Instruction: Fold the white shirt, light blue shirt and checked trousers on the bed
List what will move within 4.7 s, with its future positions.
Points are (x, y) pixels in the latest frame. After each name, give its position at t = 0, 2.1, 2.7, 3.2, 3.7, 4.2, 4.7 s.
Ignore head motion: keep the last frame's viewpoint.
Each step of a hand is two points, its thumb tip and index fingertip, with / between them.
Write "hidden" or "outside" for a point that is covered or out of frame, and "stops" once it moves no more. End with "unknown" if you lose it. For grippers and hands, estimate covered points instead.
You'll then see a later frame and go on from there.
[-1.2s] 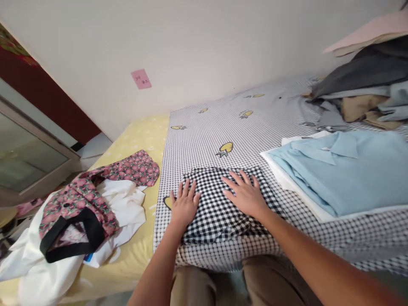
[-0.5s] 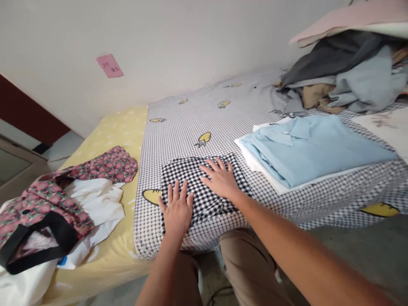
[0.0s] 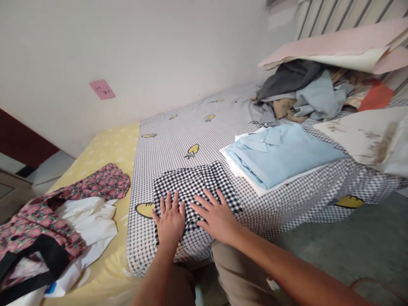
left hand: (181, 204)/(176, 192) (180, 205)/(176, 192) (180, 205)/(176, 192) (180, 206)/(176, 193) (164, 216)/(165, 205) (156, 236)/(152, 229) unknown
right hand: (198, 215)/(190, 200) (203, 185)/(207, 181) (214, 183)/(210, 163) (190, 191)/(190, 179) (198, 192)/(194, 183) (249, 238)/(246, 231) (217, 256)/(211, 248)

